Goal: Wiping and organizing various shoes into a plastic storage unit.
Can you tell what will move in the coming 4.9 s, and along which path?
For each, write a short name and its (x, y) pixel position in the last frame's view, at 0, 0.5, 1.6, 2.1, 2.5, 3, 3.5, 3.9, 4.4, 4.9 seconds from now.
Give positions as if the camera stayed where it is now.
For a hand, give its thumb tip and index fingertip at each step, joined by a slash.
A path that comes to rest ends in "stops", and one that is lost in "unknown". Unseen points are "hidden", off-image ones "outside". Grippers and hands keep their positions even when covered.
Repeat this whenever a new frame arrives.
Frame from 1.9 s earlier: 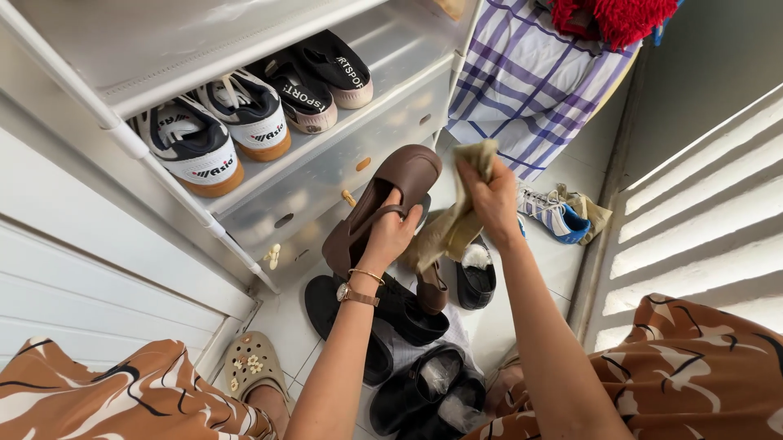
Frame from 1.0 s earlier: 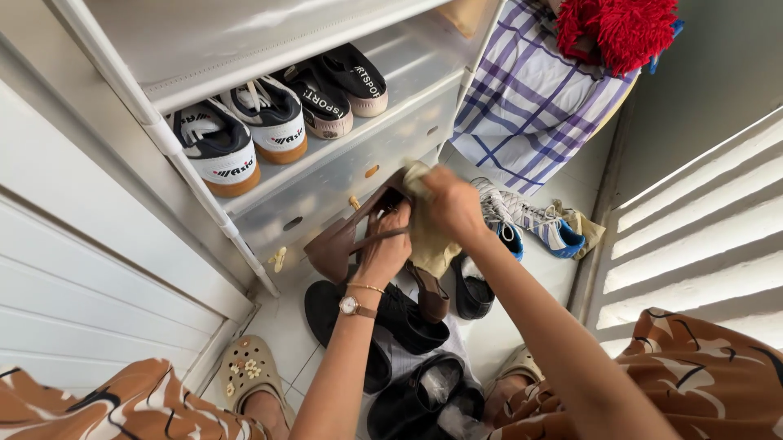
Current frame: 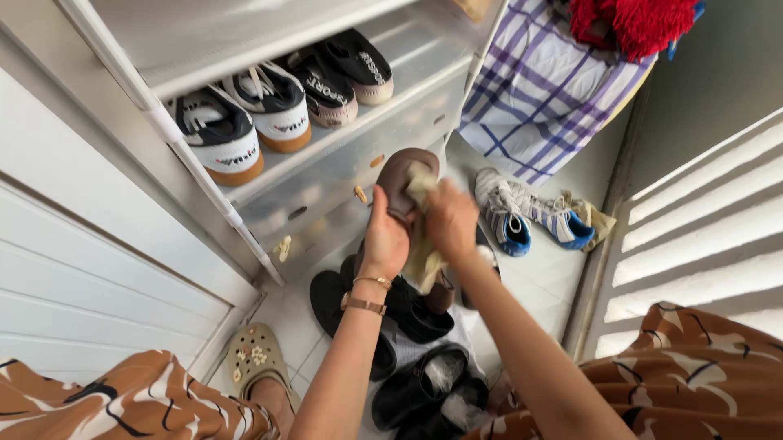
brown strapped sandal: (399, 196) (397, 191) (363, 242) (408, 217) (417, 226) (438, 172) (445, 158) (516, 144) (376, 76) (397, 48)
brown strapped sandal: (439, 291) (439, 291) (439, 291) (453, 229) (448, 241) (651, 160) (581, 139) (516, 197) (480, 96) (438, 33)
beige wiping cloth: (423, 232) (426, 218) (504, 216) (498, 221) stops
left hand: (371, 186)/(406, 176) (357, 187)/(392, 175) (368, 233)/(373, 239) (386, 232)/(371, 225) (404, 226)/(404, 237) (429, 186)/(428, 183) (437, 166)/(435, 170) (472, 179)/(473, 163) (367, 97)/(370, 94) (383, 25)/(379, 45)
right hand: (428, 215)/(421, 204) (425, 215)/(417, 201) (458, 236)/(475, 253) (445, 242)/(443, 238) (460, 240)/(444, 239) (546, 192)/(582, 190) (502, 201)/(513, 198) (523, 213)/(506, 210) (503, 118)/(486, 119) (445, 19)/(454, 17)

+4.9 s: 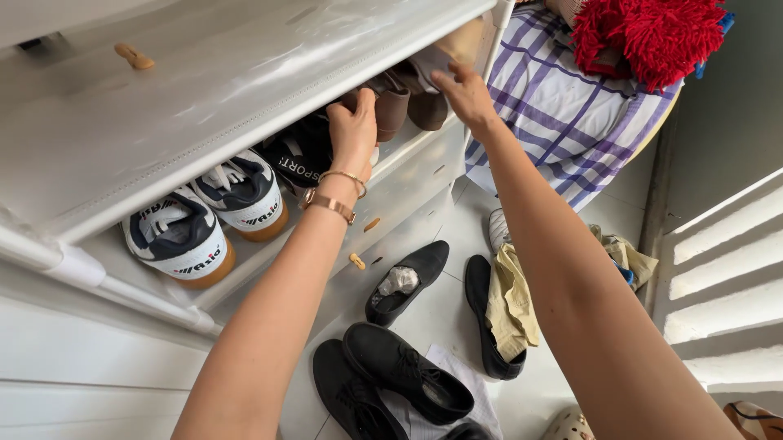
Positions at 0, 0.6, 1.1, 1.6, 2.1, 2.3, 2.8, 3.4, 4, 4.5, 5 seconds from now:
brown strapped sandal: (387, 108) (404, 116) (396, 107) (378, 97) hidden hidden hidden hidden hidden hidden hidden
brown strapped sandal: (426, 98) (418, 77) (424, 79) (421, 84) hidden hidden hidden hidden hidden hidden hidden
beige wiping cloth: (511, 302) (511, 302) (511, 302) (511, 302) (511, 302) (493, 286) (497, 284) (523, 279) (512, 292) (514, 302) (514, 322)
black lace-up shoe: (407, 372) (407, 372) (407, 372) (407, 372) (407, 372) (407, 372) (407, 346) (438, 263) (441, 266) (441, 266) (444, 275)
black round-toe shoe with plastic stuffing: (465, 433) (465, 433) (465, 433) (465, 433) (465, 433) (465, 433) (465, 433) (465, 433) outside (449, 412) (449, 412)
left hand: (370, 88)/(368, 106) (399, 147)/(397, 105) (400, 134)/(393, 111) (415, 127)/(397, 104) (429, 223)/(438, 210) (407, 288)/(406, 271) (397, 373)/(422, 324) (444, 282)/(445, 247) (471, 429)/(464, 385) (414, 308)/(402, 298) (417, 283)/(400, 280)
right hand: (438, 69)/(448, 63) (429, 104)/(434, 73) (433, 109)/(439, 80) (432, 116)/(444, 52) (484, 241)/(506, 237) (450, 294)/(479, 284) (518, 253)/(520, 254) (535, 243)/(533, 243) (515, 241)/(515, 238) (510, 249)/(507, 248) (512, 257)/(508, 260)

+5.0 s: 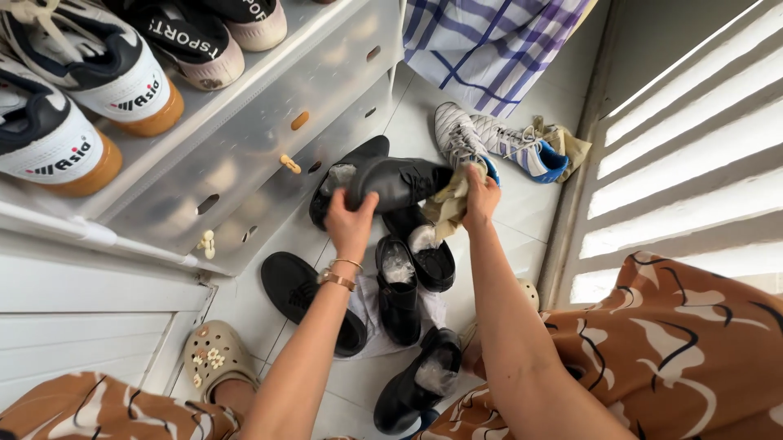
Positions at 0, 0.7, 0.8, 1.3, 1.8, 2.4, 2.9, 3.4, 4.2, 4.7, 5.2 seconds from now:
beige wiping cloth: (450, 199) (381, 235) (390, 226) (422, 151) hidden (436, 96) (394, 77) (566, 57) hidden hidden hidden
black lace-up shoe: (401, 183) (384, 206) (397, 189) (381, 134) (389, 166) (430, 172) (398, 197) (436, 160) (387, 137) (386, 147) (384, 147)
left hand: (372, 192)/(357, 191) (344, 150)/(330, 130) (336, 161)/(335, 149) (339, 161)/(343, 148) (336, 163)/(353, 152) (379, 178)/(388, 161) (353, 183)/(372, 171) (360, 189)/(397, 193) (362, 191)/(389, 193) (366, 190)/(390, 196) (369, 192)/(393, 199)
right hand: (471, 164)/(468, 170) (399, 173)/(398, 175) (415, 159)/(410, 163) (468, 92)/(462, 104) (369, 201)/(360, 176) (501, 95)/(496, 78) (425, 151)/(409, 124) outside (422, 133)/(411, 132) (416, 175)/(399, 167) (413, 186)/(392, 149)

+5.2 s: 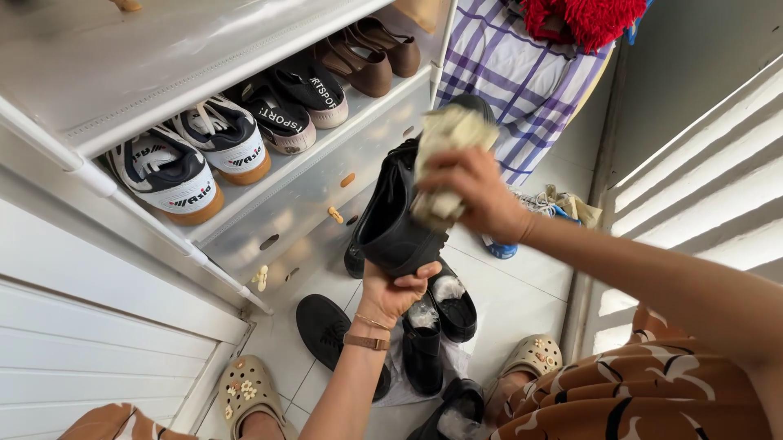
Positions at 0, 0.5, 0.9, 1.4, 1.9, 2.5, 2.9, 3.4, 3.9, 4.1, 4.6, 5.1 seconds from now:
beige wiping cloth: (448, 156) (471, 126) (501, 121) (448, 145) (456, 158) (489, 121) (466, 126) (418, 195) (397, 232) (476, 164) (482, 133) (596, 161)
black lace-up shoe: (406, 196) (455, 216) (476, 219) (488, 262) hidden (445, 242) (440, 223) (423, 252) (446, 224) (419, 264) hidden (482, 199)
left hand: (394, 232)/(415, 238) (377, 226)/(416, 244) (386, 216)/(419, 236) (380, 220)/(389, 206) (382, 224)/(393, 207) (360, 229)/(383, 223) (384, 216)/(396, 219) (382, 217)/(405, 238) (390, 222)/(426, 229) (375, 221)/(421, 229) (355, 214)/(398, 231) (389, 237)/(416, 240)
right hand: (435, 225)/(420, 195) (472, 158)/(470, 131) (499, 107)/(500, 102) (449, 186)/(425, 173) (462, 188)/(439, 181) (484, 140)/(477, 122) (465, 148)/(456, 121) (432, 233)/(411, 220) (429, 250)/(405, 237) (487, 200)/(469, 179) (496, 144)/(482, 134) (573, 155)/(566, 151)

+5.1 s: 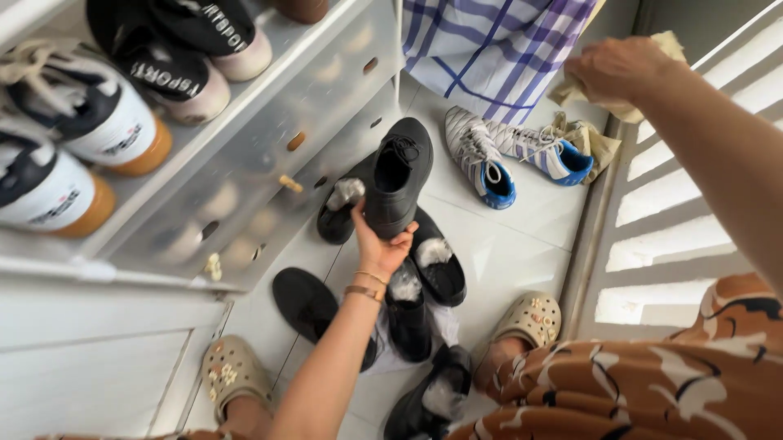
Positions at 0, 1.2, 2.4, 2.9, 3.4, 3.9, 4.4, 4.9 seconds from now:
beige wiping cloth: (612, 83) (547, 103) (478, 183) (475, 163) (425, 211) (442, 191) outside (365, 197)
black lace-up shoe: (396, 175) (438, 269) stops
black lace-up shoe: (318, 314) (318, 314) (406, 189) (385, 154) (345, 127) (344, 130) (368, 149) (401, 154)
left hand: (360, 197)/(392, 198) (318, 215)/(325, 213) (364, 223)/(323, 142) (325, 212)/(381, 193) (301, 209)/(356, 179) (282, 208)/(347, 174) (302, 204)/(348, 188) (351, 218)/(358, 194)
right hand: (582, 78)/(574, 72) (540, 106)/(520, 94) (437, 132)/(437, 142) (455, 77)/(441, 101) (390, 183)/(390, 172) (408, 162)/(407, 156) (656, 135)/(665, 111) (403, 234)/(371, 238)

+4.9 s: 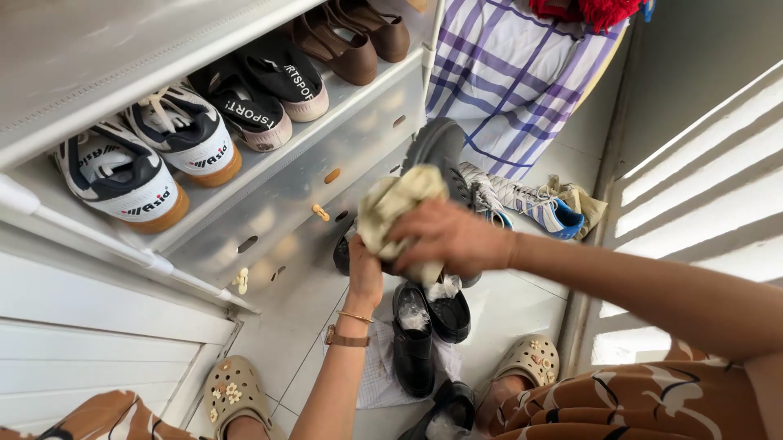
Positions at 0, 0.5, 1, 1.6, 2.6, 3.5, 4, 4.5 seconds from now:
beige wiping cloth: (401, 214) (424, 216) (436, 190) (482, 132) outside outside (460, 108) (505, 10)
black lace-up shoe: (428, 183) (429, 212) (425, 232) (439, 233) (460, 104) (439, 87) (427, 131) (413, 120)
left hand: (386, 232)/(391, 212) (387, 238)/(393, 216) (390, 236)/(396, 215) (396, 246)/(408, 225) (369, 135)/(403, 109) (376, 143)/(420, 129) (381, 167)/(427, 165) (349, 171)/(398, 167)
right hand: (430, 251)/(404, 249) (439, 247)/(404, 228) (454, 217)/(435, 183) (493, 158)/(488, 125) outside (530, 27)/outside (443, 150)/(440, 109) (500, 49)/(509, 21)

